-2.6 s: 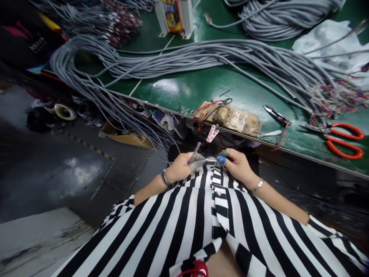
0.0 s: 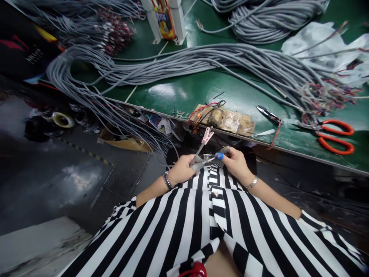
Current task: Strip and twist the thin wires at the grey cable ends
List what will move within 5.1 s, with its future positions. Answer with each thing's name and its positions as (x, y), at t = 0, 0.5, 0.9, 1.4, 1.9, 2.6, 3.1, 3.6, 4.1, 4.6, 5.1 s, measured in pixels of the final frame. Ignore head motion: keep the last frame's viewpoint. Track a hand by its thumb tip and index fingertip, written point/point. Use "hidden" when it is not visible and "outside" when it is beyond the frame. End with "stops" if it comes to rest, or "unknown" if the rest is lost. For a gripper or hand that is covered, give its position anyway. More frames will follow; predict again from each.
grey cable with thin inner wires: (203, 159) (201, 158) (207, 163) (200, 159) (201, 160) (204, 162) (209, 159) (209, 158) (198, 152) (201, 161) (214, 160)
left hand: (202, 165)/(200, 167) (200, 164)/(198, 164) (206, 171)/(203, 171) (198, 163)/(196, 164) (203, 166)/(200, 166) (207, 166)/(204, 167) (206, 163)/(201, 167) (200, 161)/(200, 163) (194, 153)/(191, 159) (200, 153)/(196, 166) (209, 165)/(205, 169)
right hand: (217, 154)/(221, 157) (220, 158)/(223, 160) (225, 146)/(228, 151) (228, 159)/(232, 160) (217, 158)/(223, 162) (220, 155)/(225, 158) (221, 159)/(224, 161) (217, 164)/(218, 165) (216, 167)/(220, 169) (211, 157)/(212, 157) (235, 158)/(227, 151)

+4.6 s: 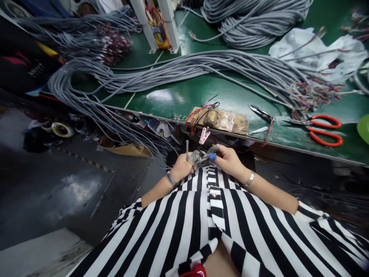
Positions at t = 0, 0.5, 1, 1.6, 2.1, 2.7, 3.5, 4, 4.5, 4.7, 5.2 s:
grey cable with thin inner wires: (200, 160) (212, 159) (211, 161) (208, 161) (207, 160) (206, 160) (207, 160) (208, 161) (215, 159) (214, 157) (212, 157)
left hand: (198, 153)/(195, 165) (208, 164)/(204, 168) (201, 166)/(201, 167) (198, 166)/(198, 169) (196, 166)/(197, 169) (196, 165)/(196, 168) (198, 166)/(198, 167) (200, 168)/(202, 168) (211, 158)/(213, 158) stops
right hand: (209, 156)/(210, 156) (232, 155)/(224, 149) (234, 158)/(233, 154) (229, 157)/(229, 154) (229, 155)/(229, 153) (223, 155)/(223, 157) (220, 157)/(220, 161) (221, 154)/(221, 157) (225, 154)/(224, 155) (226, 153)/(224, 154) (220, 154)/(220, 155)

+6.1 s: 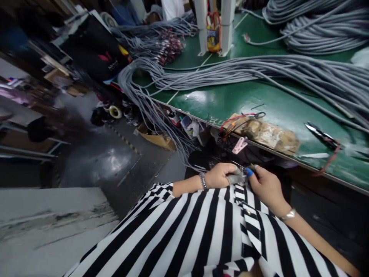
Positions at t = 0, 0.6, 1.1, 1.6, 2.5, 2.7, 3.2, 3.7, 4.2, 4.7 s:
grey cable with thin inner wires: (238, 171) (240, 172) (242, 169) (216, 154) (227, 159) (229, 159) (230, 162) (229, 160) (227, 163) (224, 170)
left hand: (244, 182)/(238, 180) (235, 166)/(230, 167) (234, 173)/(234, 164) (217, 162)/(218, 163) (229, 172)/(224, 159) (229, 163)/(224, 160) (229, 167)/(225, 164) (226, 162)/(221, 157) (222, 163)/(221, 153) (218, 157)/(218, 158)
right hand: (248, 171)/(251, 178) (257, 168)/(251, 167) (251, 171)/(250, 171) (235, 168)/(231, 167) (229, 163)/(234, 159) (231, 163)/(236, 158) (236, 166)/(238, 160) (232, 164)/(237, 159) (231, 170)/(234, 163) (236, 167)/(234, 165)

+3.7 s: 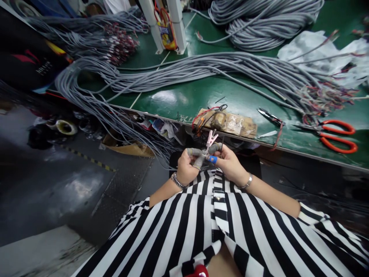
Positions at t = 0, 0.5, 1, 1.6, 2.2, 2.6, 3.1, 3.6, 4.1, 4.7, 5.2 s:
grey cable with thin inner wires: (205, 155) (203, 158) (202, 165) (199, 160) (182, 148) (182, 156) (204, 173) (205, 148) (210, 144) (212, 150) (211, 153)
left hand: (203, 157)/(198, 153) (198, 159)/(196, 150) (193, 155)/(195, 155) (167, 145)/(169, 151) (184, 152)/(184, 155) (178, 161)/(181, 163) (196, 173)/(197, 178) (198, 153)/(199, 154) (204, 146)/(204, 149) (208, 151)/(205, 156) (205, 155)/(205, 158)
right hand: (208, 158)/(212, 152) (208, 164)/(210, 156) (211, 160)/(210, 158) (210, 165)/(214, 168) (202, 174)/(205, 177) (212, 157)/(205, 154) (215, 167)/(210, 171) (221, 138)/(216, 151) (218, 129)/(213, 142) (219, 127)/(214, 140) (224, 131)/(214, 143)

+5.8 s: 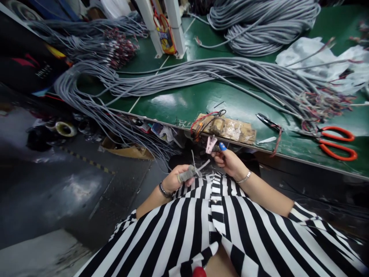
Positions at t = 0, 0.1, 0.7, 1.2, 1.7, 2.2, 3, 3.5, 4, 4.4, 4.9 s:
grey cable with thin inner wires: (198, 169) (193, 167) (205, 154) (207, 156) (204, 165) (179, 164) (205, 154) (207, 156) (207, 159) (191, 167) (203, 168)
left hand: (192, 174)/(197, 178) (189, 171)/(194, 175) (206, 161)/(203, 156) (208, 162)/(206, 159) (204, 172)/(202, 169) (183, 172)/(182, 170) (202, 157)/(202, 155) (204, 159)/(203, 158) (204, 164)/(203, 161) (193, 175)/(193, 168) (205, 174)/(203, 170)
right hand: (219, 144)/(214, 153) (219, 146)/(214, 154) (214, 138)/(212, 148) (216, 134)/(209, 146) (220, 138)/(211, 148) (220, 143)/(210, 152) (216, 138)/(210, 149) (216, 138)/(210, 149) (219, 139)/(211, 149) (220, 148)/(214, 161) (220, 167)/(215, 159)

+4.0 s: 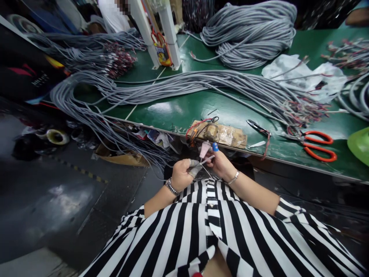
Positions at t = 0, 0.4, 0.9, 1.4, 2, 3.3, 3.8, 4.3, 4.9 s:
grey cable with thin inner wires: (202, 163) (187, 171) (198, 172) (199, 172) (199, 172) (202, 175) (202, 176) (200, 171) (200, 171)
left hand: (199, 168)/(198, 165) (189, 180)/(189, 173) (200, 177)/(199, 174) (199, 174)/(199, 171) (198, 176)/(200, 171) (199, 178)/(199, 176) (201, 179)/(198, 178) (198, 174)/(197, 178) (197, 176)/(198, 172)
right hand: (213, 144)/(206, 153) (214, 153)/(209, 165) (214, 170)/(209, 163) (212, 167)/(213, 173) (211, 168)/(217, 167) (210, 173)/(215, 177) (212, 166)/(215, 170) (201, 169)/(203, 172) (209, 170)/(212, 174)

